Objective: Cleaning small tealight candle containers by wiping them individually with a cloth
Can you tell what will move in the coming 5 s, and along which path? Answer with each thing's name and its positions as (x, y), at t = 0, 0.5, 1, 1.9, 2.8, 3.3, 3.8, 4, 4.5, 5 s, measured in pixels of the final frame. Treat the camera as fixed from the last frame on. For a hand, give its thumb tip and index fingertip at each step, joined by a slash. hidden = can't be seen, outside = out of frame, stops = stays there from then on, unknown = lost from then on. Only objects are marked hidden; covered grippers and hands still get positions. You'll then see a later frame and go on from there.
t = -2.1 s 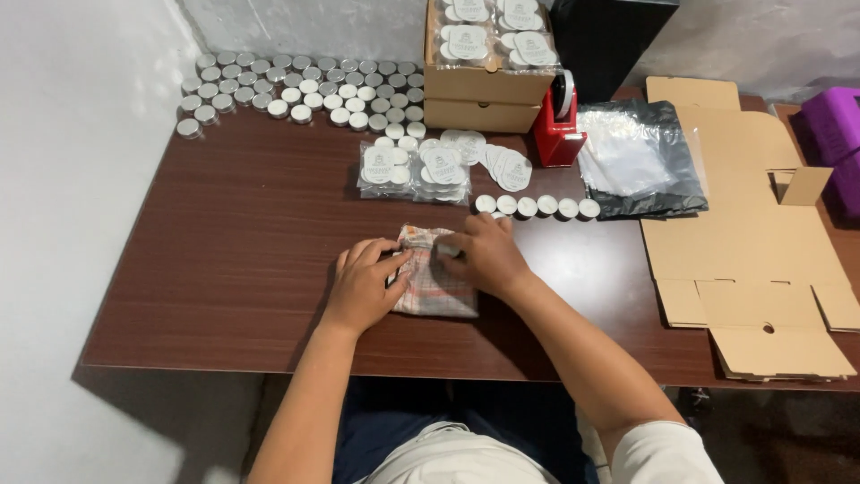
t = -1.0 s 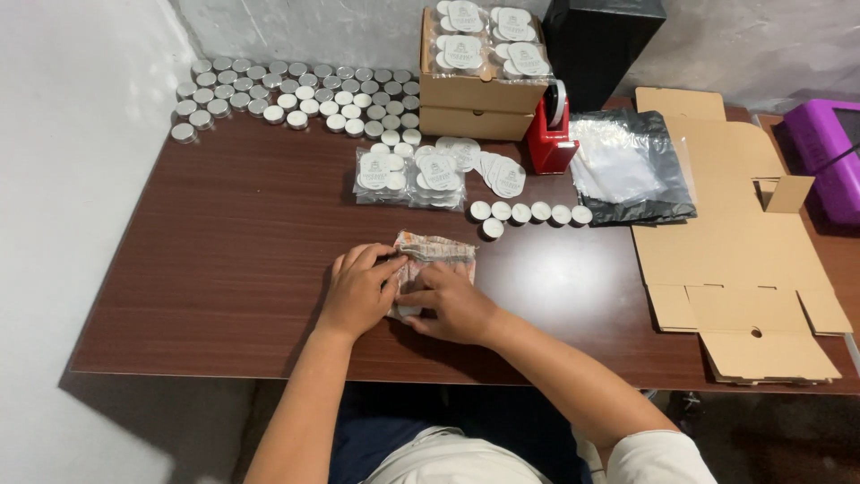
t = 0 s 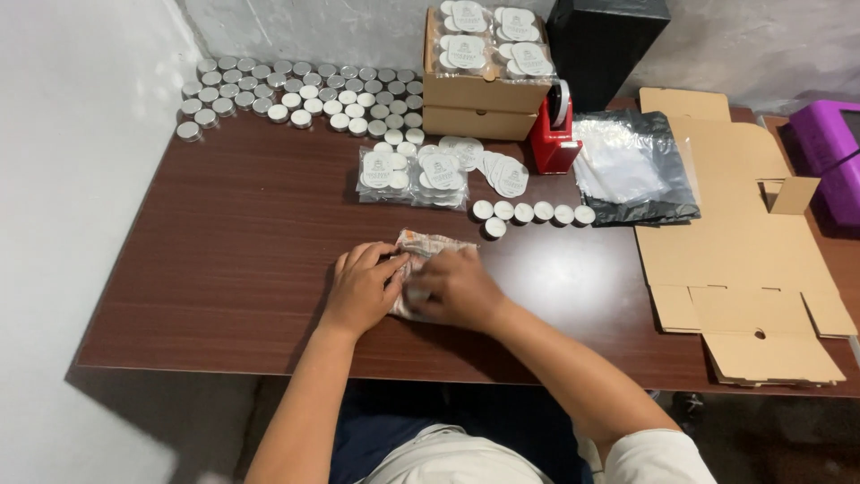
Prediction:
white tealight in metal cup: (418, 290) (421, 290) (438, 262) (425, 291) (437, 264) (423, 295) (510, 231) (531, 227) (518, 227) (517, 227)
right hand: (413, 304)/(413, 287) (419, 304)/(415, 286) (433, 274)/(439, 257) (437, 289)/(421, 285) (434, 274)/(436, 256) (418, 309)/(418, 288) (496, 242)/(497, 217) (532, 239)/(534, 218) (522, 242)/(525, 232) (519, 241)/(527, 234)

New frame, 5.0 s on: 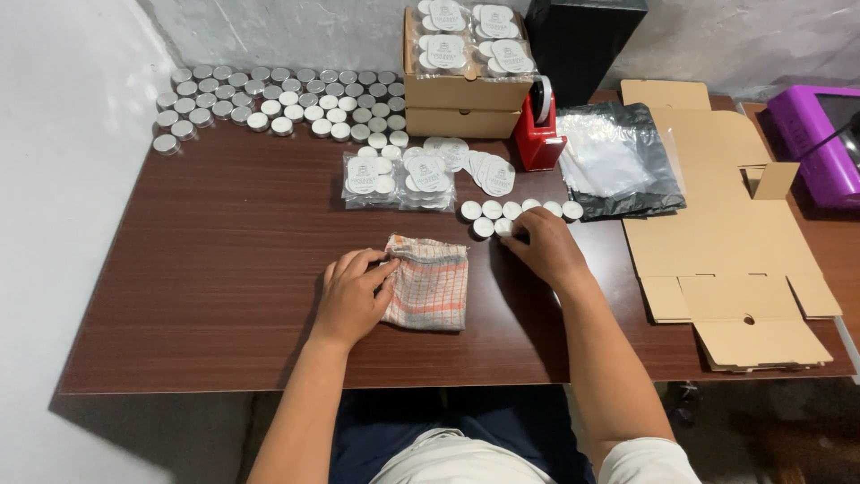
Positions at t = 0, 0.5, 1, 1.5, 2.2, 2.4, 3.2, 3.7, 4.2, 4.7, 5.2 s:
white tealight in metal cup: (340, 130) (340, 130) (340, 130) (341, 132) (313, 229) (311, 255) (316, 272) (420, 292) (418, 303) (430, 268) (423, 284)
white tealight in metal cup: (336, 116) (336, 116) (336, 116) (335, 116) (308, 208) (306, 235) (313, 249) stops
white tealight in metal cup: (314, 113) (314, 113) (313, 113) (311, 113) (276, 203) (277, 228) stops
left hand: (390, 282)/(397, 265) (389, 283)/(395, 266) (319, 136)/(328, 121) (339, 146)/(338, 123) (320, 246)/(308, 214) (316, 269)/(309, 239) (328, 281)/(308, 263) (431, 313)/(413, 268) (425, 326)/(407, 257) stops
right hand: (507, 241)/(514, 233) (429, 298)/(429, 277) (424, 293)/(427, 278) (427, 293)/(429, 279) (427, 295)/(429, 280) (425, 295)/(429, 280) (424, 294)/(426, 281) (438, 273)/(435, 264) (416, 316)/(411, 295) (430, 283)/(429, 259) (424, 298)/(417, 274)

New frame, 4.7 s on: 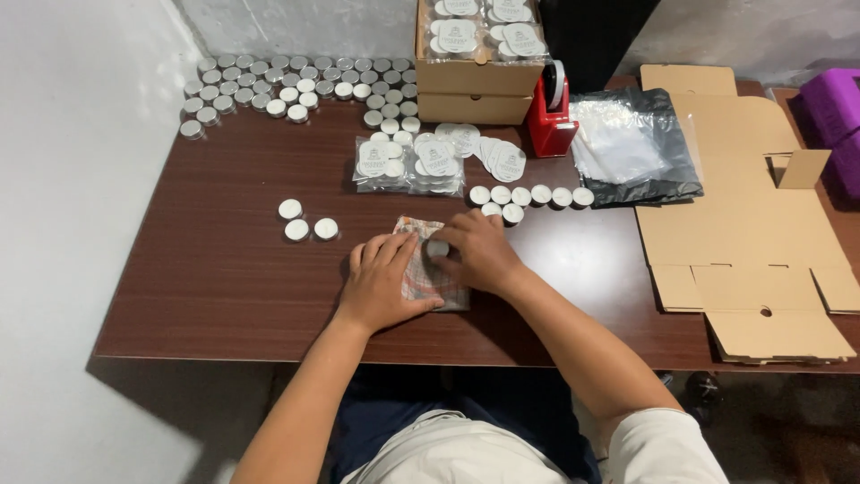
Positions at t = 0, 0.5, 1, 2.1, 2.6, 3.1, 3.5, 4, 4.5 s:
white tealight in metal cup: (437, 249) (429, 264) (421, 284) (436, 250) (428, 264) (411, 277) (416, 259) (423, 274) (454, 235)
left hand: (440, 302)/(416, 237) (437, 303)/(417, 239) (428, 309)/(418, 239) (444, 328)/(427, 282) (452, 346)/(428, 306) (447, 345)/(426, 314) (447, 342)/(431, 307) (447, 342)/(427, 313) (450, 343)/(431, 299)
right hand: (437, 265)/(437, 241) (431, 279)/(425, 255) (419, 297)/(415, 276) (435, 263)/(433, 241) (425, 277)/(420, 256) (410, 290)/(403, 269) (414, 274)/(408, 253) (424, 286)/(415, 266) (451, 246)/(448, 227)

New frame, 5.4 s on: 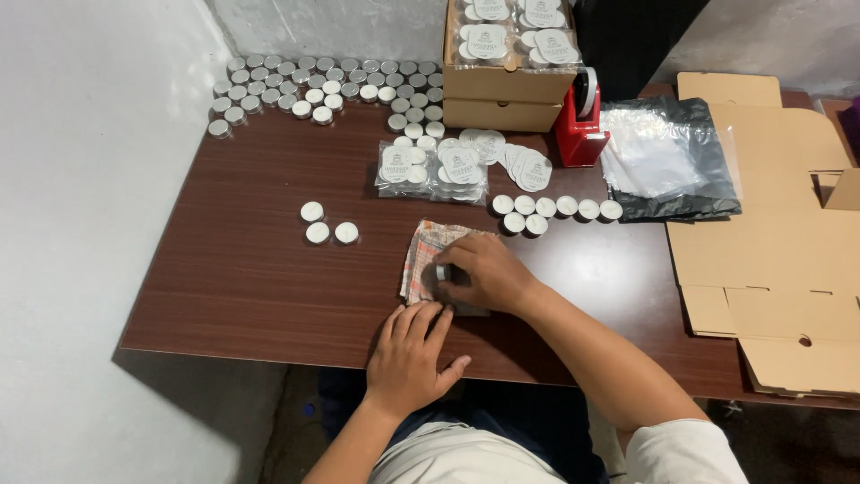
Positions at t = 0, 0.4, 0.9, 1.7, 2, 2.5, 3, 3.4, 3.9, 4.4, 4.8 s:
white tealight in metal cup: (441, 273) (454, 254) (444, 290) (452, 250) (452, 258) (450, 261) (448, 262) (450, 269) stops
right hand: (441, 286)/(438, 263) (447, 267)/(455, 247) (444, 305)/(443, 284) (447, 265)/(453, 245) (450, 271)/(451, 253) (446, 269)/(448, 257) (445, 277)/(443, 255) (451, 281)/(445, 264) (446, 282)/(436, 255) (439, 289)/(437, 253) (447, 283)/(440, 249)

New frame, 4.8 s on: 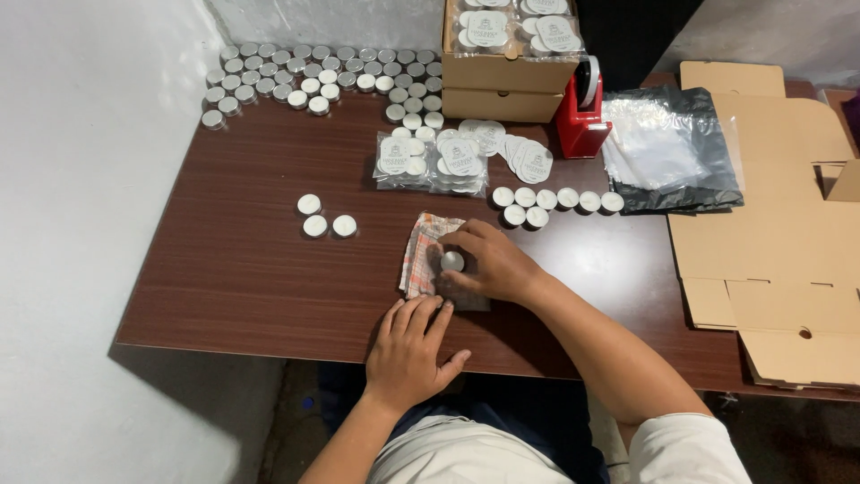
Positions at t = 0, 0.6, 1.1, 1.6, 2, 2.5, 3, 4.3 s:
white tealight in metal cup: (453, 262) (466, 259) (568, 215) (562, 216) stops
right hand: (447, 276)/(440, 242) (460, 280)/(451, 252) (566, 225)/(568, 210) (554, 231)/(567, 210) (548, 242)/(563, 179) (555, 232)/(563, 181) (563, 235)/(572, 178) (599, 225)/(607, 190)

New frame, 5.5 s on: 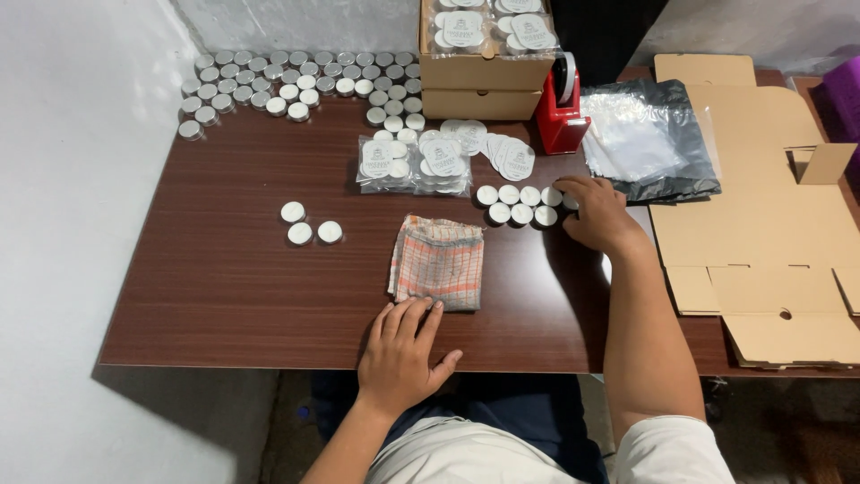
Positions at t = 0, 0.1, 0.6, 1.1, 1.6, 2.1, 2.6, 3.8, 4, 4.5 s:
white tealight in metal cup: (329, 231) (329, 231) (329, 231) (329, 231) (329, 231) (329, 230) (423, 275) (438, 277) (433, 290) (445, 251)
left hand: (459, 351)/(440, 307) (459, 352)/(440, 307) (459, 351)/(439, 306) (460, 351)/(440, 307) (425, 328)/(416, 296) (335, 242)/(334, 224) (432, 293)/(432, 261) (439, 312)/(416, 251) stops
right hand: (578, 220)/(554, 187) (578, 219)/(554, 188) (553, 230)/(548, 185) (544, 229)/(544, 185) (430, 297)/(418, 250) (430, 299)/(418, 249) (442, 321)/(420, 245) (439, 294)/(431, 271) (434, 305)/(424, 285) (446, 269)/(443, 247)

